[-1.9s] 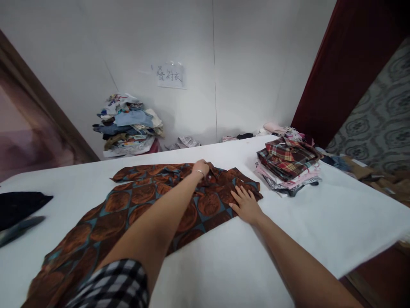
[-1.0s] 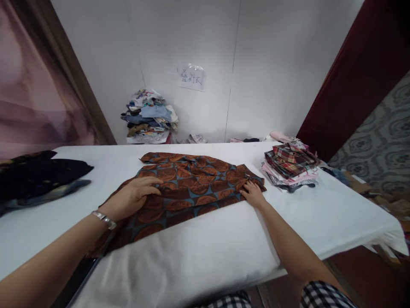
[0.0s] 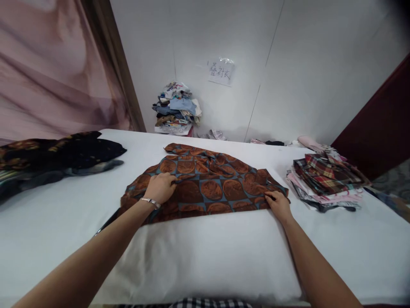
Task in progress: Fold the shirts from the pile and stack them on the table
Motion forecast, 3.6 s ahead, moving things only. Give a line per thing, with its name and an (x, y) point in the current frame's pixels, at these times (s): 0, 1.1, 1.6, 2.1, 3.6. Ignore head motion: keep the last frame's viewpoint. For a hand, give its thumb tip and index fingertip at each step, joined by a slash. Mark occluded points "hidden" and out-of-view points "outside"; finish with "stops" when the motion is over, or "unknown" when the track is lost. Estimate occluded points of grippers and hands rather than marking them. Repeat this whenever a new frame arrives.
brown and teal patterned shirt: (202, 186) (200, 186) (207, 197) (207, 203) (210, 205)
left hand: (175, 184)/(178, 183) (171, 218)/(184, 210) (173, 222)/(188, 221) (183, 213)/(185, 198) (203, 162)/(210, 153)
right hand: (266, 195)/(263, 193) (277, 194)/(283, 189) (294, 199)/(288, 195) (262, 178)/(259, 175) (229, 178)/(226, 178)

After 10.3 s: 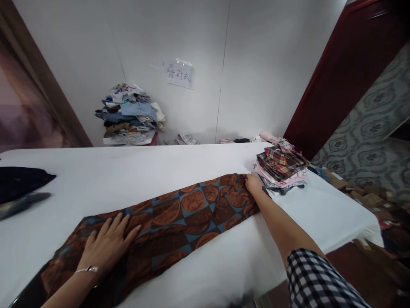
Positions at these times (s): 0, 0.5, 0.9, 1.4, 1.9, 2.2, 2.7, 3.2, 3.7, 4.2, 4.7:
brown and teal patterned shirt: (170, 224) (174, 229) (191, 220) (197, 217) (202, 218) (204, 217) (223, 209) (218, 208) (191, 225) (187, 226) (185, 227)
right hand: (247, 178)/(247, 178) (227, 178)/(229, 169) (207, 196)/(208, 187) (178, 234)/(178, 216) (178, 234)/(177, 216) (177, 234)/(176, 216) (208, 188)/(201, 183) (187, 219)/(184, 206) (176, 235)/(169, 220) (184, 252)/(177, 254) (191, 250)/(178, 243)

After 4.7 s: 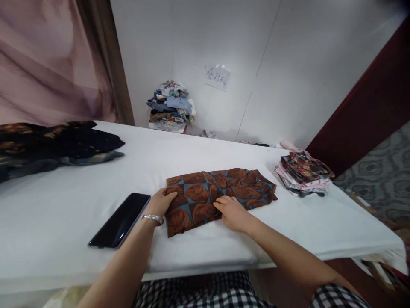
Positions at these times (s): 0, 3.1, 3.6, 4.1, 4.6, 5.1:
brown and teal patterned shirt: (217, 196) (237, 187) (237, 189) stops
left hand: (176, 192)/(174, 192) (236, 206)/(228, 197) (230, 200)/(224, 195) (227, 199)/(221, 193) (210, 206)/(216, 197) (218, 216)/(223, 213)
right hand: (221, 212)/(211, 205) (239, 184)/(238, 173) (235, 184)/(232, 171) (234, 183)/(231, 171) (239, 191)/(236, 175) (233, 187)/(232, 180)

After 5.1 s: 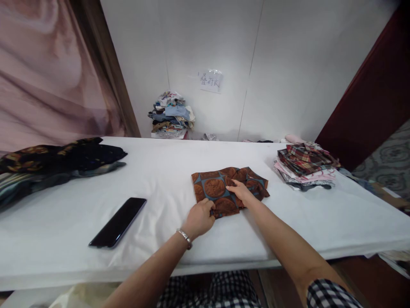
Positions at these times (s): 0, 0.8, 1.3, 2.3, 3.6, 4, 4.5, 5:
brown and teal patterned shirt: (227, 189) (227, 191) (229, 194) (219, 195) (213, 185) (211, 197) (212, 198) (213, 199)
left hand: (210, 216)/(215, 212) (213, 175)/(216, 168) (219, 175)/(221, 176) (214, 178)/(211, 179) (196, 193)/(196, 174) (190, 200)/(186, 191) (191, 205)/(184, 192) (194, 203)/(184, 190)
right hand: (225, 186)/(225, 179) (229, 190)/(226, 173) (229, 190)/(227, 175) (240, 199)/(247, 193) (234, 197)/(234, 201) (240, 209)/(236, 196) (223, 216)/(219, 202) unknown

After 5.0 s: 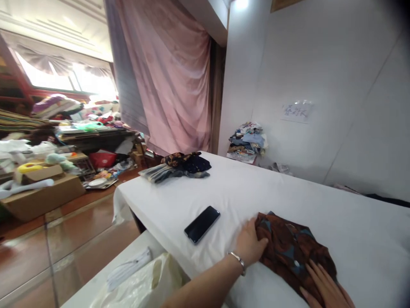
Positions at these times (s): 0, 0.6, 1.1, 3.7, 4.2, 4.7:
brown and teal patterned shirt: (293, 252) (289, 246) (291, 245) outside outside hidden
left hand: (267, 242)/(255, 219) (272, 237)/(263, 219) (283, 244)/(275, 230) unknown

